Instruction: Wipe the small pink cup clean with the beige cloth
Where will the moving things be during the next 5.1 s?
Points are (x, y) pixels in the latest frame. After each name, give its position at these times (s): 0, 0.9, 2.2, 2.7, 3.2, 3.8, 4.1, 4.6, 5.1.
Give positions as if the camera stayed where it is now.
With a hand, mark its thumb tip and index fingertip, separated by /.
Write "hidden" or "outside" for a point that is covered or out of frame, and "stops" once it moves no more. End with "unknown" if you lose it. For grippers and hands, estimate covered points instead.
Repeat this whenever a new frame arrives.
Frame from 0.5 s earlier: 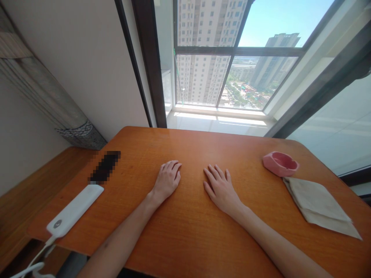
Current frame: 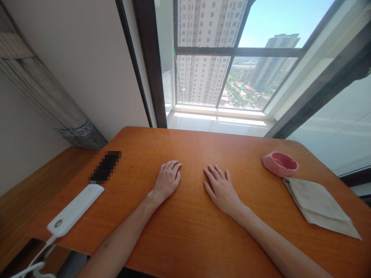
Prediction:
small pink cup: (281, 164) (276, 160) (202, 172) stops
beige cloth: (321, 205) (321, 205) (321, 205) (321, 205) (311, 204) (273, 197) (206, 206) (204, 209) (204, 209)
right hand: (206, 182)/(203, 171) (267, 161)/(272, 165) (214, 186)/(207, 187) (255, 166)/(264, 171) (284, 169)/(302, 178) (252, 183)/(252, 184) (196, 238)/(186, 231) (218, 180)/(211, 174) (221, 175)/(217, 166)

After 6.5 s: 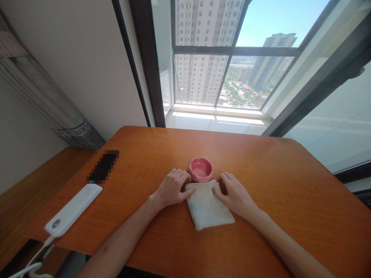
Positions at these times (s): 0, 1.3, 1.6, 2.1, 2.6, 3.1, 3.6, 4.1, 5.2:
small pink cup: (201, 170) (200, 171) (192, 171) (199, 170) (192, 174) (192, 173) (194, 179) (186, 177) (191, 171)
beige cloth: (208, 205) (237, 151) (198, 173) (215, 171) (207, 185) (197, 190) (207, 182) (200, 186) (206, 180)
left hand: (195, 190)/(190, 186) (203, 186)/(191, 157) (202, 184)/(196, 159) (205, 194)/(193, 157) (196, 184)/(195, 163) (185, 165)/(193, 155) (198, 197)/(202, 171) (184, 171)/(192, 164) (187, 174)/(187, 155)
right hand: (215, 187)/(216, 186) (234, 157)/(232, 144) (203, 182)/(194, 171) (208, 159)/(204, 164) (202, 171)/(198, 182) (187, 193)/(192, 195) (200, 171)/(195, 171) (195, 196)/(194, 197) (191, 183)/(193, 175)

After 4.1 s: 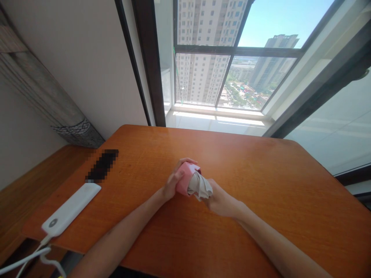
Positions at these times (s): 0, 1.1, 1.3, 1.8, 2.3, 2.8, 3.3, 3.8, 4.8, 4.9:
small pink cup: (187, 178) (191, 172) (195, 174) (195, 177) (189, 175) (188, 178) (198, 174) (195, 176) (190, 177) (189, 178)
beige cloth: (200, 186) (207, 180) (212, 179) (210, 178) (205, 183) (202, 190) (214, 177) (211, 179) (205, 184) (204, 187)
left hand: (184, 171)/(192, 164) (187, 174)/(187, 154) (198, 195)/(193, 159) (196, 194)/(198, 169) (195, 192)/(192, 163) (191, 179)/(193, 164) (198, 198)/(203, 171) (197, 195)/(199, 170) (192, 184)/(192, 163) (191, 182)/(193, 162)
right hand: (195, 196)/(194, 198) (191, 184)/(193, 175) (203, 172)/(199, 166) (204, 170)/(198, 167) (198, 184)/(202, 192) (190, 197)/(195, 197) (205, 169)/(203, 171) (205, 172)/(200, 170) (198, 189)/(194, 191) (199, 191)/(193, 192)

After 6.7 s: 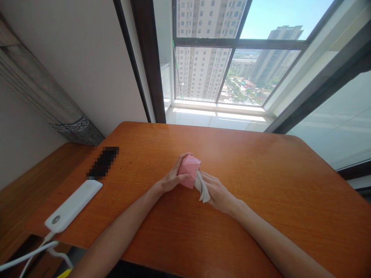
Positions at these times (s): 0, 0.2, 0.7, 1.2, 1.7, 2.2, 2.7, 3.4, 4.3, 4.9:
beige cloth: (202, 187) (201, 189) (211, 176) (210, 177) (200, 186) (207, 177) (212, 176) (208, 176) stops
left hand: (190, 178)/(191, 155) (189, 176)/(190, 154) (196, 188)/(190, 151) (198, 192)/(194, 158) (189, 178)/(193, 156) (187, 178)/(189, 150) (197, 191)/(190, 151) (197, 186)/(191, 155) (191, 183)/(191, 151) (198, 188)/(192, 154)
right hand: (197, 191)/(191, 191) (193, 194)/(187, 187) (197, 179)/(196, 168) (199, 174)/(195, 170) (192, 190)/(186, 186) (195, 181)/(192, 173) (204, 168)/(198, 166) (197, 177)/(196, 175) (191, 181)/(193, 177) (200, 173)/(197, 178)

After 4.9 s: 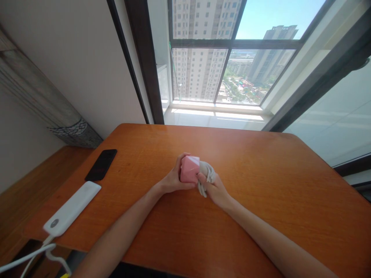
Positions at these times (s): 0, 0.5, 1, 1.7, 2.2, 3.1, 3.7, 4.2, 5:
beige cloth: (206, 176) (199, 185) (200, 183) (211, 175) (206, 176) (200, 184) (209, 180) (205, 179) (197, 192)
left hand: (196, 188)/(190, 154) (190, 178)/(194, 163) (192, 181)/(193, 154) (196, 195)/(190, 151) (196, 189)/(190, 156) (184, 176)/(192, 157) (195, 191)/(191, 152) (191, 182)/(189, 156) unknown
right hand: (198, 173)/(195, 178) (196, 188)/(189, 188) (186, 185)/(191, 185) (202, 161)/(204, 170) (197, 172)/(198, 178) (188, 186)/(192, 187) (200, 162)/(199, 169) (197, 170)/(197, 180) (189, 191)/(186, 189)

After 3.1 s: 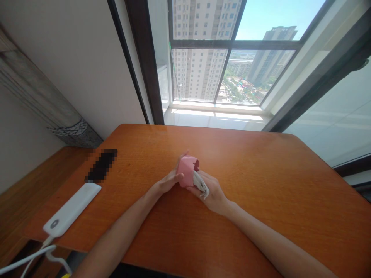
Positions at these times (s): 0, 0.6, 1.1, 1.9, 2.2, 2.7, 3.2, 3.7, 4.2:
small pink cup: (188, 171) (194, 172) (189, 173) (192, 172) (192, 171) (195, 177) (191, 179) (189, 182) (190, 183)
beige cloth: (201, 185) (209, 180) (205, 179) (198, 192) (208, 184) (210, 183) (209, 182) (207, 189) (201, 204)
left hand: (184, 177)/(193, 157) (195, 191)/(191, 152) (191, 183)/(190, 156) unknown
right hand: (188, 186)/(192, 187) (200, 162)/(200, 169) (197, 171)/(197, 180) (189, 191)/(186, 189) (195, 184)/(193, 174) (202, 175)/(199, 175) (197, 183)/(197, 183) (197, 189)/(200, 196) (196, 198)/(194, 204)

